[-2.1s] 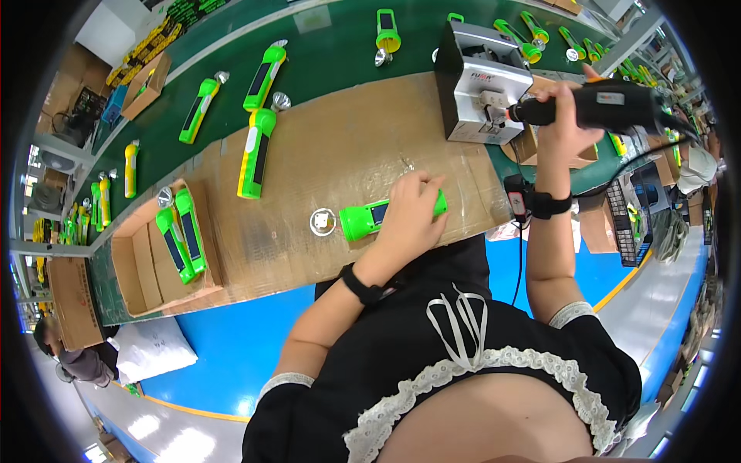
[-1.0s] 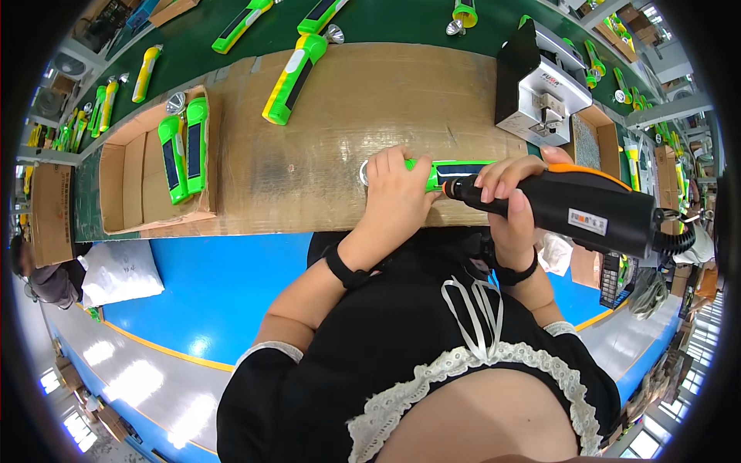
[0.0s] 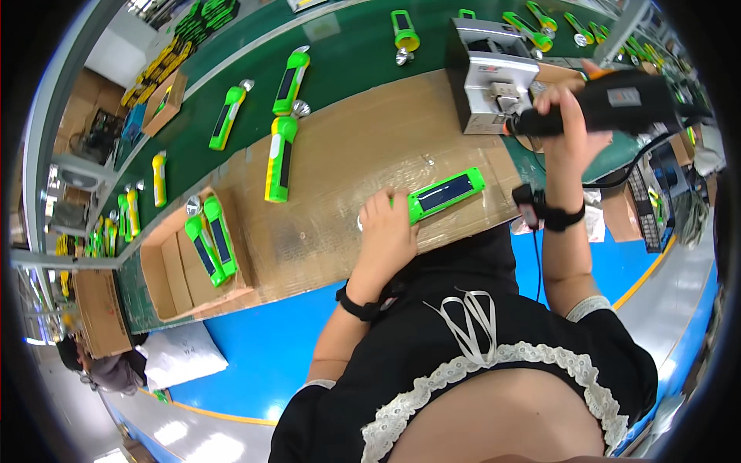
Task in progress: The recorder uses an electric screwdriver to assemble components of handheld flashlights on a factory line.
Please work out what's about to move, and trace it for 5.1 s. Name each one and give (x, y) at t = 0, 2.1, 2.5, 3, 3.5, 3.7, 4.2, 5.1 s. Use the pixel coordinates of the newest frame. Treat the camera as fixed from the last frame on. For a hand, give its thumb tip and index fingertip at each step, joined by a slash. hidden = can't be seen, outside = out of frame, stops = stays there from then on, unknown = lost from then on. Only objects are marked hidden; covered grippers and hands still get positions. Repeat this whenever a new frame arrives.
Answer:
black electric screwdriver: (602, 106) (474, 120) (607, 165) (604, 147) (572, 56) (550, 55) (577, 188) (520, 157)
green solar flashlight: (431, 199) (416, 200) (373, 71) (369, 46) stops
green solar flashlight: (291, 82) (291, 82) (291, 82) (319, 75) (380, 186) (395, 205) (413, 205) (414, 204)
left hand: (415, 224)/(408, 192) (404, 221)/(402, 196) (392, 106)/(359, 82) (321, 93)/(323, 77) (383, 218)/(390, 186) (407, 230)/(408, 199) (444, 210)/(427, 184) (450, 209)/(429, 185)
right hand: (560, 89)/(580, 59) (423, 155)/(425, 105) (563, 163)/(580, 120) (561, 133)/(578, 106) (534, 58)/(543, 38) (519, 57)/(523, 35) (535, 195)/(546, 142) (468, 172)/(476, 139)

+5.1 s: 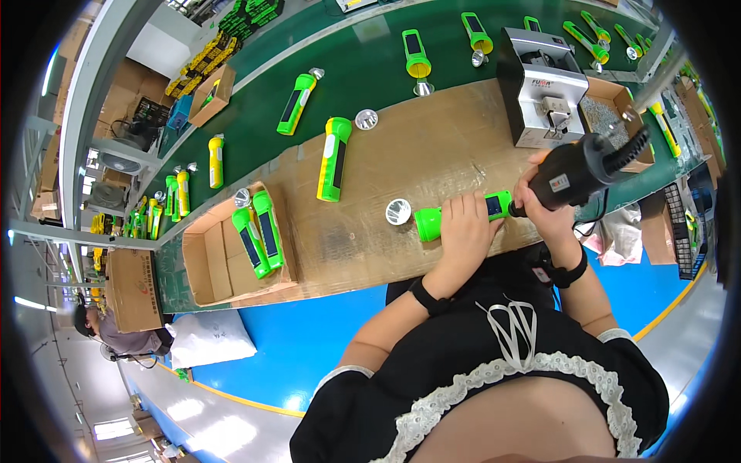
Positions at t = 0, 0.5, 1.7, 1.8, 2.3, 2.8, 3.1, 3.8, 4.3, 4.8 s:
black electric screwdriver: (570, 176) (635, 95) (575, 140) (557, 132) (580, 141) (630, 96) (604, 78) (564, 202) (549, 205) (550, 212)
green solar flashlight: (464, 214) (461, 214) (464, 220) (464, 219) (465, 219) (463, 220) (479, 210) (484, 204) (481, 205) (478, 206)
left hand: (498, 221)/(480, 195) (498, 219)/(490, 190) (509, 223)/(501, 196) (508, 223)/(500, 195) (511, 220)/(502, 194) (445, 241)/(433, 207) (463, 226)/(454, 199) (481, 221)/(470, 193) (480, 224)/(469, 194) (472, 224)/(466, 193)
right hand: (519, 188)/(529, 155) (600, 82)/(613, 59) (531, 154)/(537, 118) (520, 151)/(523, 118) (532, 153)/(538, 110) (599, 83)/(611, 58) (579, 80)/(572, 52) (520, 208)/(537, 158) (503, 216)/(517, 170) (487, 217)/(502, 178)

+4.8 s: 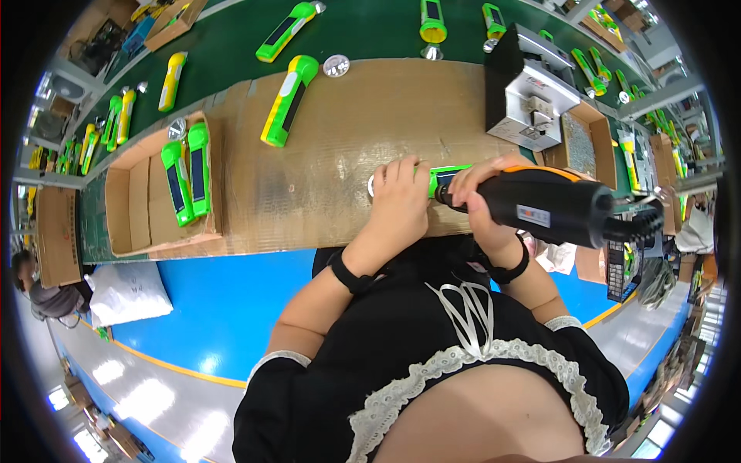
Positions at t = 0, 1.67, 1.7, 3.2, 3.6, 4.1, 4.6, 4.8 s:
black electric screwdriver: (533, 204) (620, 118) (614, 113) (524, 115) (494, 115) (625, 215) (586, 219) (594, 191)
green solar flashlight: (441, 182) (453, 189) (453, 189) (444, 187) (446, 186) (406, 129) (411, 15) (411, 15)
green and yellow solar flashlight: (288, 101) (288, 101) (288, 101) (288, 101) (288, 101) (288, 101) (288, 101) (309, 117)
left hand: (426, 199)/(428, 165) (414, 203)/(428, 166) (414, 203)/(428, 165) (408, 200)/(424, 166) (408, 199)/(421, 164) (404, 184)/(379, 161) (334, 51)/(320, 43) (326, 92)/(302, 90)
right hand: (461, 193)/(489, 156) (594, 95)/(618, 86) (591, 90)/(615, 81) (466, 130)/(482, 92) (439, 136)/(450, 101) (593, 220)/(612, 160) (554, 211)/(581, 184) (557, 191)/(585, 156)

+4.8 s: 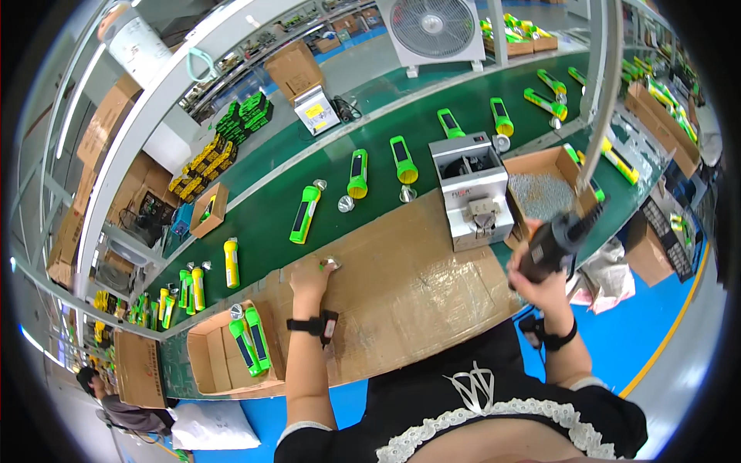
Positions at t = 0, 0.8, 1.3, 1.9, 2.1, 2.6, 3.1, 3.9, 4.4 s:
black electric screwdriver: (546, 249) (509, 179) (518, 308) (511, 298) (507, 295) (495, 286) (518, 157) (514, 158) (506, 253)
green and yellow solar flashlight: (321, 289) (404, 330) (405, 335) (410, 320) stops
left hand: (332, 263)/(317, 265) (378, 316)/(373, 319) (430, 351)/(426, 324) (443, 323)/(423, 301) stops
right hand: (507, 275)/(524, 223) (481, 206)/(479, 169) (485, 328)/(495, 258) (480, 310)/(499, 251) (471, 306)/(489, 256) (462, 300)/(474, 252) (489, 167)/(497, 132) (484, 168)/(490, 132) (468, 271)/(479, 219)

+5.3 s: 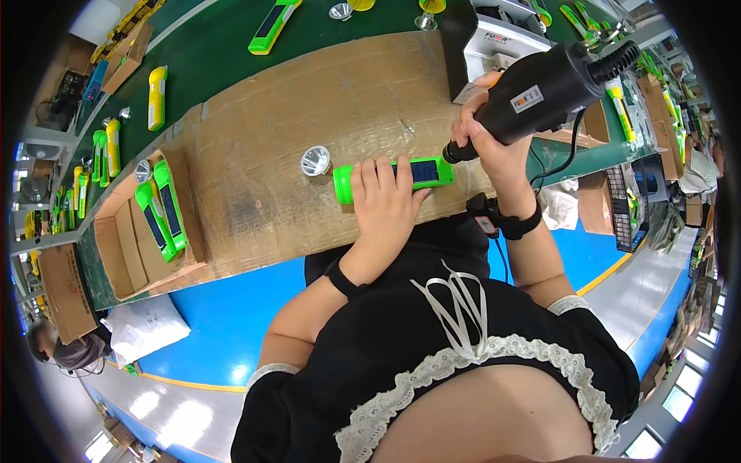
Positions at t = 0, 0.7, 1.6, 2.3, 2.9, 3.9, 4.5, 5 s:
black electric screwdriver: (527, 102) (591, 57) (586, 46) (576, 169) (519, 183) (594, 51) (592, 132) (538, 131)
green and yellow solar flashlight: (394, 178) (401, 178) (435, 176) (426, 176) (411, 181) (438, 173) (433, 178) (417, 182)
left hand: (422, 190)/(402, 158) (367, 204)/(358, 167) (419, 195)/(407, 162) (417, 190)/(404, 157) (414, 192)/(407, 157) (402, 199)/(404, 162) stops
right hand: (462, 122)/(475, 77) (552, 44)/(579, 23) (550, 33)/(577, 15) (521, 165)/(557, 91) (438, 180)/(477, 123) (561, 34)/(589, 19) (539, 133)/(560, 60) (465, 138)/(493, 64)

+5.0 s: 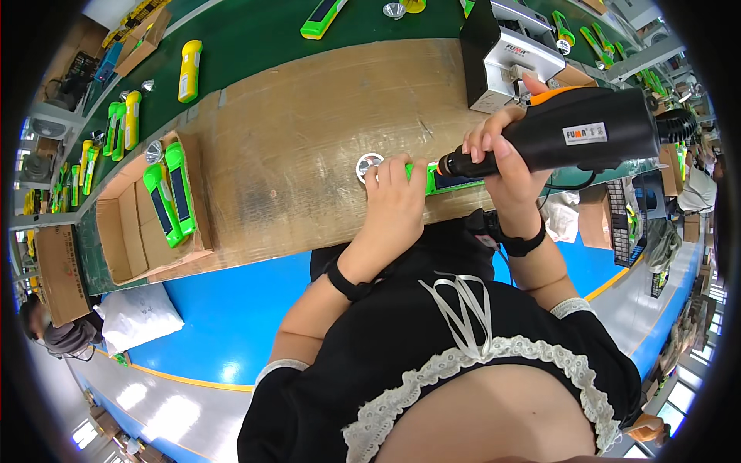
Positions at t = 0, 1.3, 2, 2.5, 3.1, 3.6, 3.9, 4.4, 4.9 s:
black electric screwdriver: (556, 135) (595, 106) (522, 86) (523, 81) (627, 143) (617, 103) (616, 87) (599, 75) (600, 173)
green and yellow solar flashlight: (441, 177) (373, 118) outside outside stops
green and yellow solar flashlight: (324, 15) (324, 15) (324, 15) (284, 60) (415, 176) (429, 163) stops
left hand: (417, 197)/(423, 160) (367, 178)/(344, 150) (374, 19)/(338, 9) (313, 93)/(306, 70) (417, 194)/(426, 155) (450, 186)/(439, 152) (450, 185)/(441, 153) (453, 184)/(439, 152) (455, 181)/(439, 152)
right hand: (490, 138)/(518, 73) (552, 106)/(566, 53) (476, 94)/(491, 60) (483, 88)/(494, 56) (604, 124)/(633, 97) (599, 79)/(613, 65) (595, 62)/(608, 48) (573, 61)/(578, 39) (572, 163)/(590, 120)

